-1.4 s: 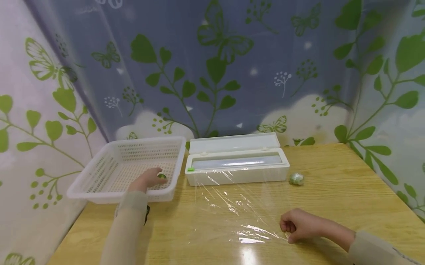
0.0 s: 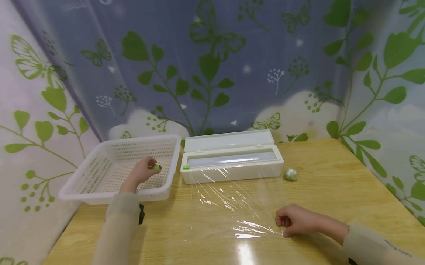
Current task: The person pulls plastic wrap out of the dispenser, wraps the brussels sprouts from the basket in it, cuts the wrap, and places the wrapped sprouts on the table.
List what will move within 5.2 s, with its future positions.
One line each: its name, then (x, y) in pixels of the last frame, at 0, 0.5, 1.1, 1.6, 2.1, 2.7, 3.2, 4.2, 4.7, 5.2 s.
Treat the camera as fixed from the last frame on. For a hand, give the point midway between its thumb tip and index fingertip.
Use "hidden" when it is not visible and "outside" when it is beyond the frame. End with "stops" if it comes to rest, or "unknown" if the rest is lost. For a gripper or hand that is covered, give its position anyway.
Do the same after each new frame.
green brussels sprout: (157, 168) (161, 158) (197, 168) (233, 198) (237, 212) (238, 210) (235, 209) stops
clear plastic wrap sheet: (234, 208) (234, 208) (233, 208) (236, 208) (238, 210) (239, 209) (238, 209) (236, 206) (236, 199) (235, 196)
left hand: (162, 165) (165, 157) (198, 163) (233, 194) (239, 205) (240, 206) (225, 211) (201, 229) (199, 215) (199, 203)
right hand: (280, 226) (279, 226) (279, 226) (279, 226) (279, 226) (279, 226) (279, 226) (279, 228) (278, 216) (273, 198)

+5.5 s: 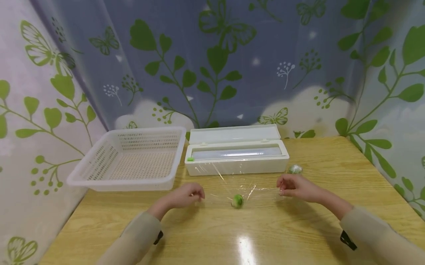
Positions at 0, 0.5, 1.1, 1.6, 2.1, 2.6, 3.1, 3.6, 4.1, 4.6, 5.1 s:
green brussels sprout: (238, 201) (237, 197) (237, 194) (237, 192) (237, 189) (237, 190) (237, 193) (237, 193) (236, 189) (237, 182) (237, 181)
clear plastic wrap sheet: (239, 189) (238, 188) (237, 187) (237, 186) (238, 184) (238, 185) (238, 186) (238, 187) (238, 184) (238, 179) (238, 178)
left hand: (203, 194) (202, 189) (200, 187) (199, 186) (200, 187) (199, 189) (200, 191) (200, 194) (200, 184) (200, 174) (200, 178)
right hand: (275, 188) (272, 185) (272, 182) (272, 182) (273, 183) (274, 185) (277, 191) (278, 191) (279, 181) (277, 174) (276, 173)

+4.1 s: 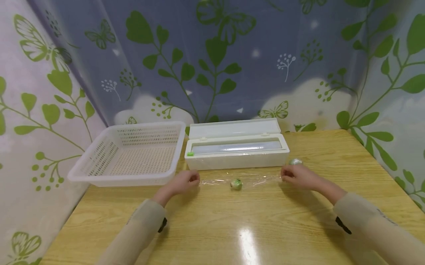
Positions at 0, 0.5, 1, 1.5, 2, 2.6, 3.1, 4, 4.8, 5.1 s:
clear plastic wrap sheet: (238, 179) (238, 174) (238, 173) (238, 173) (238, 173) (239, 173) (238, 174) (250, 173) stops
left hand: (200, 179) (200, 169) (200, 173) (200, 171) (198, 170) (200, 167) (201, 151) (199, 152) unknown
right hand: (279, 175) (278, 168) (276, 168) (276, 169) (276, 170) (278, 165) (268, 168) (243, 167) (216, 155) (205, 153)

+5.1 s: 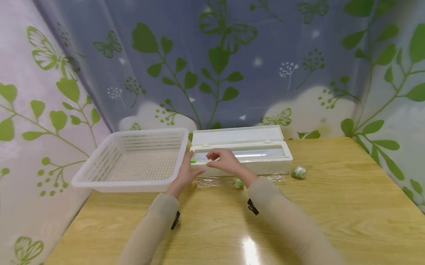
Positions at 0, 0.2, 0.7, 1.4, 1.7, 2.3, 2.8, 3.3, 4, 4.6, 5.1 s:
green slide cutter tab: (193, 160) (193, 160) (193, 160) (192, 160) (192, 160) (194, 160) (195, 160) (198, 160) (202, 160) (205, 160) (209, 160)
right hand: (207, 159) (202, 159) (195, 159) (192, 159) (194, 159) (195, 159) (197, 159) (199, 159) (201, 158) (205, 159) (209, 159)

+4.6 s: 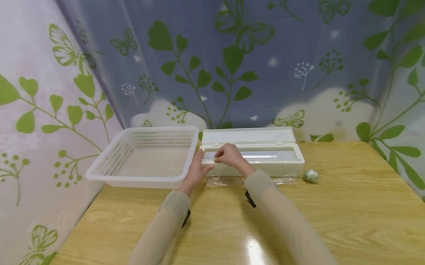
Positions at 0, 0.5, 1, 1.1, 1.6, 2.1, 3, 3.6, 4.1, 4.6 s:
green slide cutter tab: (215, 159) (219, 160) (230, 160) (231, 159) (237, 160) (245, 160) (256, 159) (270, 160) (275, 160) (279, 159)
right hand: (215, 158) (218, 158) (229, 158) (229, 158) (235, 158) (242, 159) (253, 159) (265, 159) (270, 160) (275, 159)

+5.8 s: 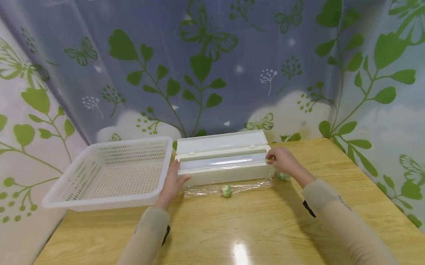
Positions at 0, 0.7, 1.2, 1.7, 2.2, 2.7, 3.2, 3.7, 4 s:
left hand: (186, 167) (187, 167) (197, 184) (195, 190) (193, 193) (194, 191) (190, 191) (190, 196) (191, 191)
right hand: (264, 160) (267, 160) (266, 160) (260, 167) (260, 167) (265, 181) (263, 189) (266, 187) (270, 176)

